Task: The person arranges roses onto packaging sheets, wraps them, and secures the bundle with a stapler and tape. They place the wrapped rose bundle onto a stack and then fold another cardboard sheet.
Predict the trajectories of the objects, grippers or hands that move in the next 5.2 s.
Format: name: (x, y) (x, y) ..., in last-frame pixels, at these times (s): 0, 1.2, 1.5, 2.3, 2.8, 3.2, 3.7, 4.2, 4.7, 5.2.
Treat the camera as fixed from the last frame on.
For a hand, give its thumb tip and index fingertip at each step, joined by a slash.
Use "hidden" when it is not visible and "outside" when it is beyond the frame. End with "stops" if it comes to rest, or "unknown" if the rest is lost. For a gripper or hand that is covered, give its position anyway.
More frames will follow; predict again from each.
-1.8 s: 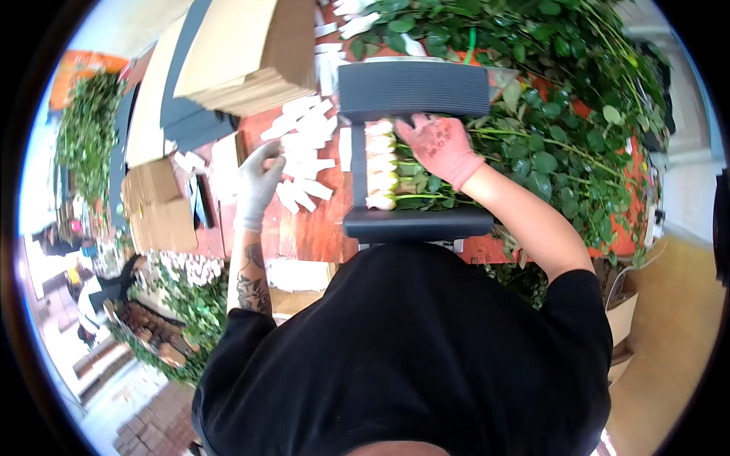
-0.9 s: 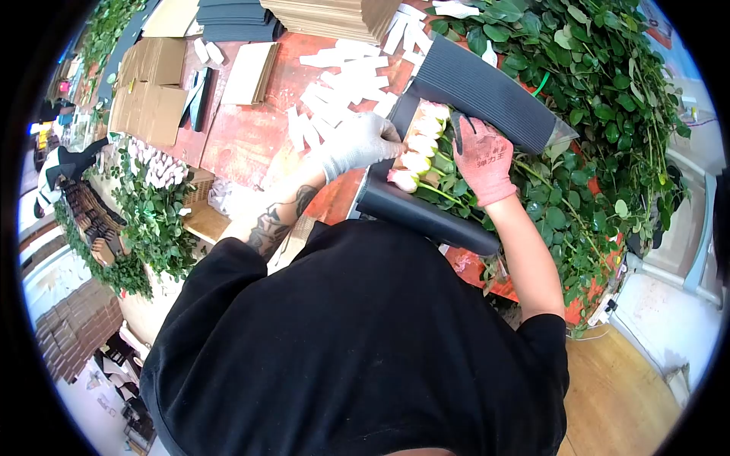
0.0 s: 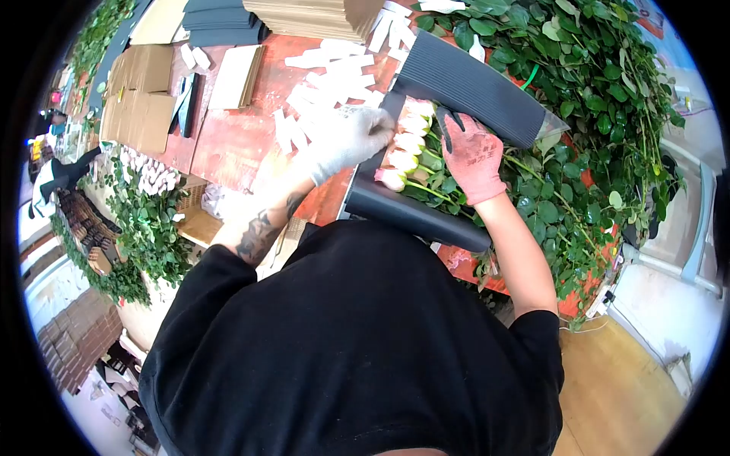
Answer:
black corrugated wrapping sheet: (461, 100) (461, 100) (461, 100) (401, 212) (439, 152) (429, 150) (422, 151) (441, 166) (447, 188) (460, 159)
small brown cardboard piece: (234, 76) (234, 76) (234, 76) (234, 76) (234, 76) (234, 76) (234, 70) (430, 131) (438, 127) (425, 149)
left hand: (387, 137)/(389, 131) (402, 158)/(426, 124) (402, 157)/(427, 123) (337, 249)/(334, 242) (378, 128)/(371, 67) (396, 104)/(385, 80) (233, 93)/(204, 71) (392, 171)/(422, 139) (402, 110)/(379, 124) (401, 119)/(378, 125)
right hand: (446, 138)/(445, 116) (418, 195)/(421, 180) (423, 197)/(421, 176) (427, 298)/(438, 246) (492, 150)/(496, 118) (446, 175)/(435, 135) (444, 175)/(433, 132) (446, 155)/(449, 111) (466, 127)/(465, 116) (450, 137)/(461, 140)

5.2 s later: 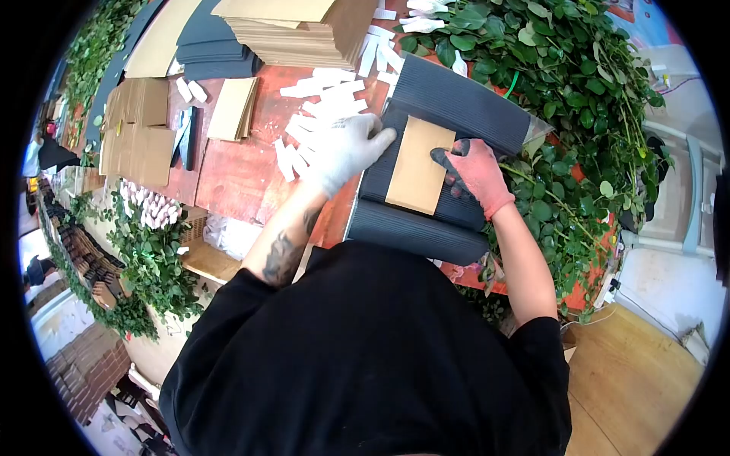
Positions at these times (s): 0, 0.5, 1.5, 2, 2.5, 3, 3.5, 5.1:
black corrugated wrapping sheet: (454, 171) (443, 136) (441, 157) stops
black plier stapler: (185, 137) (185, 137) (217, 152) (331, 90) (353, 80) (268, 121) (277, 162) (258, 175)
left hand: (396, 140)/(375, 147) (399, 226)/(407, 193) (215, 165)/(218, 135) (310, 89)/(298, 58) (346, 66)/(330, 49) (282, 134)/(275, 94) (286, 174)/(283, 137) (472, 166)/(483, 148)
right hand: (443, 151)/(452, 153) (435, 172)/(428, 151) (425, 173)/(421, 149) (424, 173)/(418, 144) (424, 173)/(414, 144) (428, 175)/(422, 146) (428, 189)/(429, 158) outside

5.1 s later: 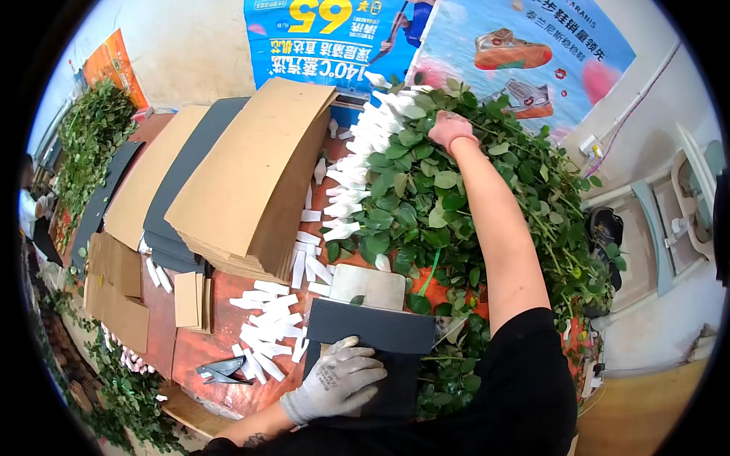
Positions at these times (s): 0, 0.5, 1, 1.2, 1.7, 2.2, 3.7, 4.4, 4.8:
pair of leafy roses: (439, 120) (653, 157) (698, 279) (454, 383) (389, 401) (393, 413) (395, 411) (387, 410) (388, 414)
leafy rose with white net sleeve: hidden hidden hidden hidden hidden hidden hidden (454, 154) (592, 126)
white foam net sleeve: hidden hidden hidden (349, 426) (326, 416) hidden hidden hidden hidden
left hand: (374, 390)/(382, 375) (353, 410)/(362, 393) (312, 424)/(316, 400) (280, 408)/(280, 384) (330, 416)/(331, 393) (337, 421)/(332, 400) stops
right hand: (436, 128)/(440, 120) (671, 78)/(664, 66) unknown

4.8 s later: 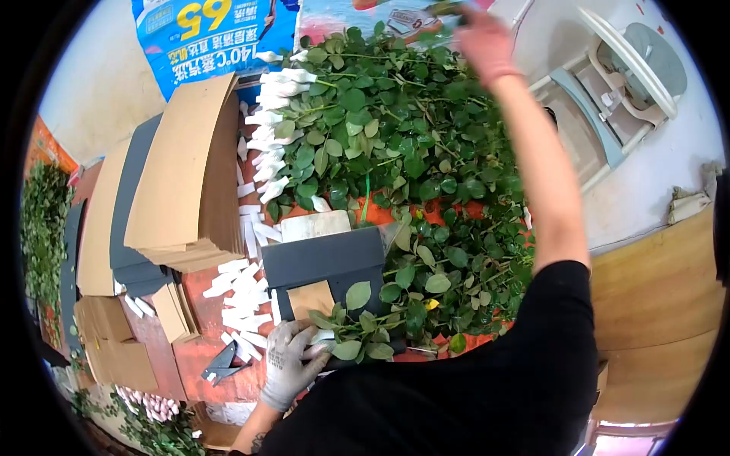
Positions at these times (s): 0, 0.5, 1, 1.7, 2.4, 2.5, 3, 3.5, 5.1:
leafy rose with white net sleeve: (462, 17) outside (340, 63) (636, 115) (708, 160) hidden outside outside hidden
leafy rose with white net sleeve: hidden hidden (354, 64) (646, 108) hidden hidden outside outside hidden
left hand: (326, 355)/(314, 333) (325, 353)/(314, 332) (324, 351)/(312, 329) (325, 356)/(314, 334) (324, 356)/(313, 333) (324, 355)/(314, 333) (245, 245)/(195, 163) outside unknown
right hand: (459, 27)/(458, 11) outside (342, 64)/(339, 55) (662, 92)/(664, 93) unknown

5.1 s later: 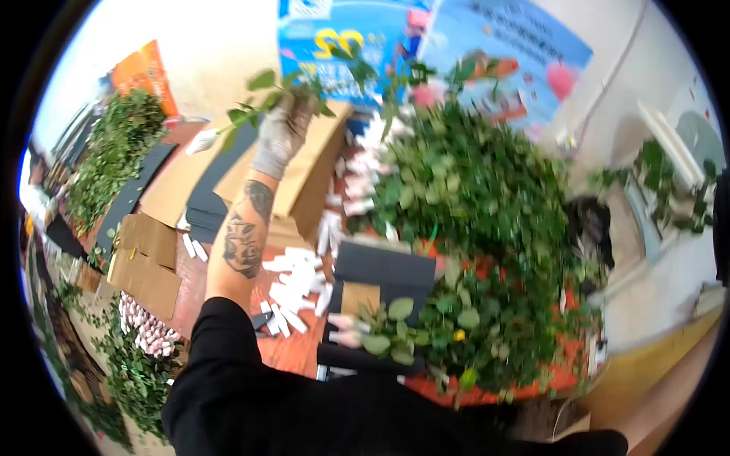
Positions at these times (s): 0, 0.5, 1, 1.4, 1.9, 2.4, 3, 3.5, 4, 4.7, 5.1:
leafy rose with white net sleeve: hidden (428, 291) (394, 306) (395, 301) (395, 311) stops
leafy rose with white net sleeve: hidden (671, 258) (577, 250) (468, 260) (416, 289) (409, 298) (413, 300) (410, 291) stops
leafy rose with white net sleeve: hidden hidden hidden hidden hidden hidden hidden (424, 146) (604, 114) (636, 276) (511, 296)

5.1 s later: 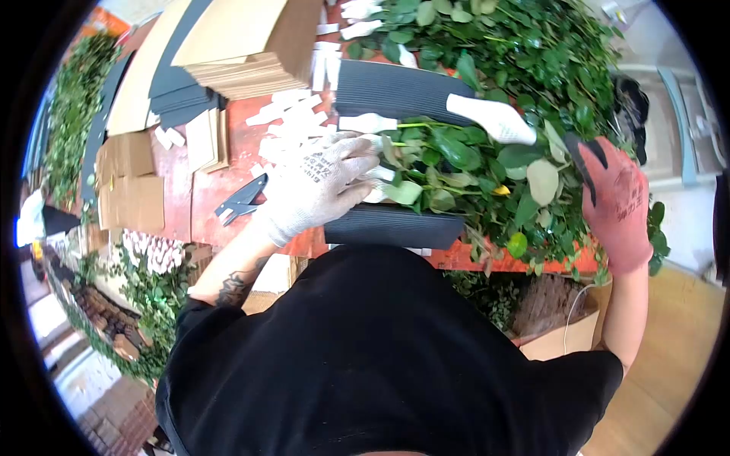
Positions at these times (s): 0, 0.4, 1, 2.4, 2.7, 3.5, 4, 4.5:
pair of leafy roses: (433, 188) (433, 188) (433, 188) (413, 186) (413, 183) (416, 186) stops
leafy rose with white net sleeve: (570, 154) (481, 148) (438, 157) (443, 142) (443, 142) (443, 142) (443, 142) (447, 153)
white foam net sleeve: (367, 192) (367, 192) (367, 192) (357, 195) (343, 203) (308, 224) hidden hidden
white foam net sleeve: (366, 172) (366, 172) (366, 172) (366, 172) (366, 172) (266, 157) (246, 159) (246, 159)
left hand: (366, 191)/(376, 162) (356, 170)/(360, 146) (340, 178)/(342, 163) (364, 226)/(374, 205) (359, 228)/(369, 204) (276, 170)/(283, 159) (379, 224)/(375, 182) (377, 224)/(373, 184)
right hand: (591, 180)/(576, 137) (506, 167)/(481, 134) (442, 174)/(418, 147) (401, 190)/(388, 164) (406, 188)/(388, 165) (406, 186)/(390, 158) (404, 182)/(397, 154) (418, 170)/(410, 132)

